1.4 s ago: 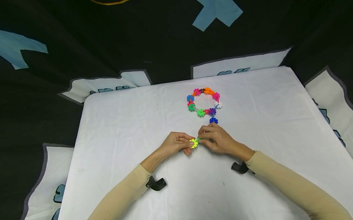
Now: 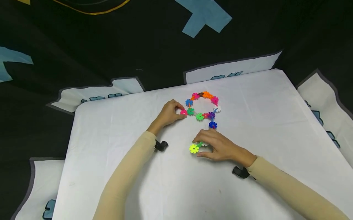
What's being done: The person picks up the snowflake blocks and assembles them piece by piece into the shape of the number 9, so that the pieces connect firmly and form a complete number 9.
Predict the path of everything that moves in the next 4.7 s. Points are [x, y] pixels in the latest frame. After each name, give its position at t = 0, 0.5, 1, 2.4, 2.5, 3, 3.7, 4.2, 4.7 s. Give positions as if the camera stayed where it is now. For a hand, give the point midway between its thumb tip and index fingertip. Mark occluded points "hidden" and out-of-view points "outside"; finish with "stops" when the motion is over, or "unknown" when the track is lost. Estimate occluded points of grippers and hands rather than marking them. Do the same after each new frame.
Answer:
pink snowflake block: [184, 113] [182, 155] [183, 156] [185, 157] [184, 157] [184, 158] [185, 163] hidden hidden
left hand: [180, 114] [179, 153] [180, 156] [182, 157] [181, 157] [181, 158] [183, 162] [187, 167] [187, 165]
right hand: [191, 149] [190, 151] [189, 152] [191, 154] [190, 153] [190, 154] [188, 157] [188, 160] [189, 161]

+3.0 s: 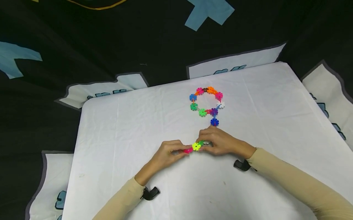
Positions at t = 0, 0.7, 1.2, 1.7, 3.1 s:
left hand: [185, 151] [187, 155] [191, 160] [191, 158] unknown

